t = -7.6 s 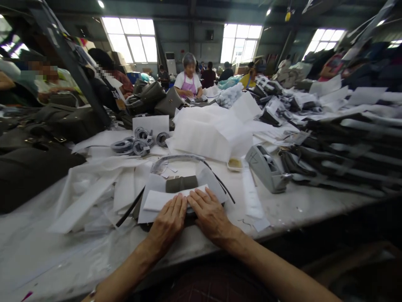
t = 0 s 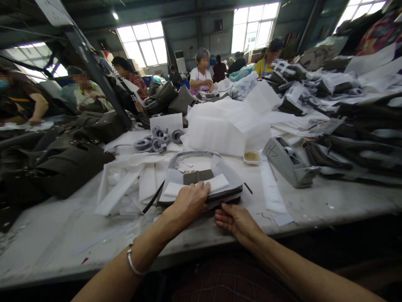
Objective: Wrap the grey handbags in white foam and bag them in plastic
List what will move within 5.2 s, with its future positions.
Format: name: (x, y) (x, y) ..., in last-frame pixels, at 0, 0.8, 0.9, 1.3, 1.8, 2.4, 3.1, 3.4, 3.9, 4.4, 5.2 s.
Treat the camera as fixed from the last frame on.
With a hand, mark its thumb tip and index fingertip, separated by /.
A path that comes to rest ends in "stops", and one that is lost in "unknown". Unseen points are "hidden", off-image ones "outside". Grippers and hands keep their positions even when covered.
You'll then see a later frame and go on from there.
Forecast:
grey handbag with white foam padding: (200, 185) (198, 186) (199, 186) (199, 185) (198, 187) (194, 187) (192, 188) (194, 187) (193, 186) stops
translucent wrapping strip: (271, 190) (271, 190) (271, 190) (271, 190) (271, 190) (271, 190) (271, 190) (271, 190) (271, 190) (271, 190) (287, 199)
left hand: (205, 206)/(208, 187) (206, 208)/(210, 190) (205, 208)/(210, 190) (204, 209)/(210, 190) (202, 206)/(209, 190) (201, 203)/(208, 188) (199, 202)/(212, 190) (197, 201)/(207, 192) (197, 203)/(205, 192) (198, 203)/(205, 192) (193, 200)/(203, 189)
right hand: (219, 203)/(220, 207) (210, 208)/(205, 212) unknown

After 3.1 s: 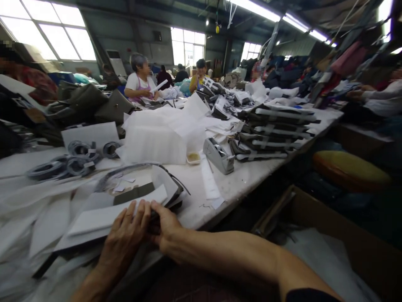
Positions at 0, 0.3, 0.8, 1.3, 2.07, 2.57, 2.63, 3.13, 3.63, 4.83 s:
grey handbag with white foam padding: (129, 208) (131, 206) (132, 205) (131, 207) (127, 206) (114, 191) (114, 192) (105, 196) (129, 210) (119, 223)
long white foam-wrapped strap: hidden hidden hidden hidden hidden (124, 194) (124, 194) (114, 200) (137, 218) hidden
translucent wrapping strip: (209, 179) (209, 179) (209, 179) (209, 179) (218, 187) (175, 231) (169, 232) (136, 268) stops
left hand: (139, 222)/(154, 202) (136, 222)/(149, 206) (137, 223)/(147, 207) (138, 222)/(147, 207) (131, 222)/(143, 205) (105, 213)/(100, 195) (104, 215)/(99, 196) (98, 218)/(90, 199) (109, 229)/(117, 207) (130, 238)/(134, 224)
right hand: (154, 200)/(150, 208) (160, 220)/(157, 226) (197, 168)/(198, 163) (199, 164)/(199, 159) (209, 174)/(210, 176) (172, 250)/(171, 249) (172, 242)/(172, 243) (183, 198)/(185, 185) (167, 185)/(163, 180) (156, 191)/(159, 192)

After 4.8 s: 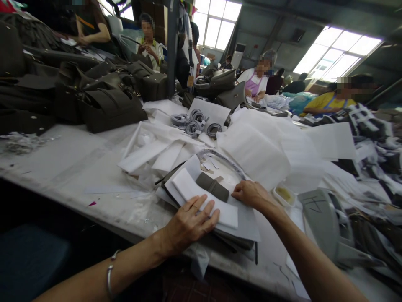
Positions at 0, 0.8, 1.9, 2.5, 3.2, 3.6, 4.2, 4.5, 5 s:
translucent wrapping strip: (201, 256) (201, 256) (232, 183) (238, 172) (253, 184) (268, 188) (234, 200) (233, 211) (232, 214)
left hand: (210, 221)/(218, 213) (211, 222)/(217, 213) (211, 222)/(219, 213) (219, 214)/(229, 206) (212, 217)/(223, 210) (213, 216)/(224, 208) (218, 217)/(223, 207) (220, 220)/(224, 210) (218, 221)/(230, 214)
right hand: (234, 194)/(235, 196) (231, 188)/(231, 193) (229, 183)/(233, 186) (236, 179)/(243, 179) (244, 189)/(241, 192) (261, 190)/(259, 188) (233, 229)/(226, 214) (234, 233)/(229, 223) (244, 260)/(241, 258)

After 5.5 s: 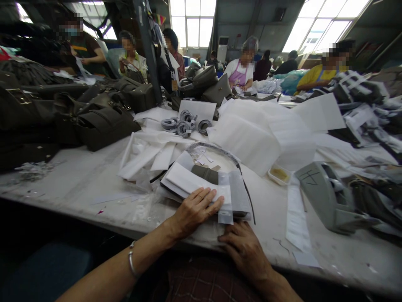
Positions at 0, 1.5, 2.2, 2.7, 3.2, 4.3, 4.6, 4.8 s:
translucent wrapping strip: (225, 199) (224, 221) (224, 220) (225, 212) (226, 209) (224, 231) (227, 212) (227, 200)
left hand: (213, 208)/(224, 200) (216, 206)/(224, 197) (217, 207)/(223, 198) (218, 212)/(227, 201) (217, 214)/(226, 205) (221, 209)/(224, 208) stops
right hand: (224, 240)/(220, 242) (229, 248)/(224, 258) (228, 209)/(220, 212) (230, 216)/(223, 215) (233, 210)/(228, 205) (234, 251)/(224, 244) (236, 221)/(228, 222) (232, 206)/(228, 208)

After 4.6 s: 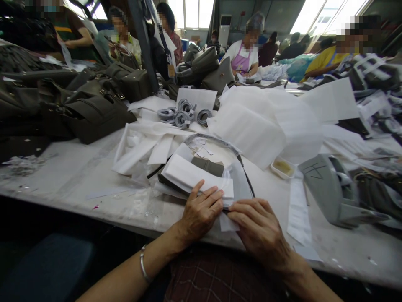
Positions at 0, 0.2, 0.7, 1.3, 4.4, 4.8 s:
translucent wrapping strip: (227, 208) (227, 196) (226, 188) (227, 187) (228, 190) (229, 189)
left hand: (221, 205)/(224, 205) (220, 206)/(226, 203) (223, 210)/(225, 201) (223, 208)/(228, 200) (223, 206)/(230, 199) (224, 206)/(231, 199)
right hand: (237, 218)/(228, 220) (232, 202)/(228, 205) (228, 187)/(228, 193) (225, 186)/(230, 192) unknown

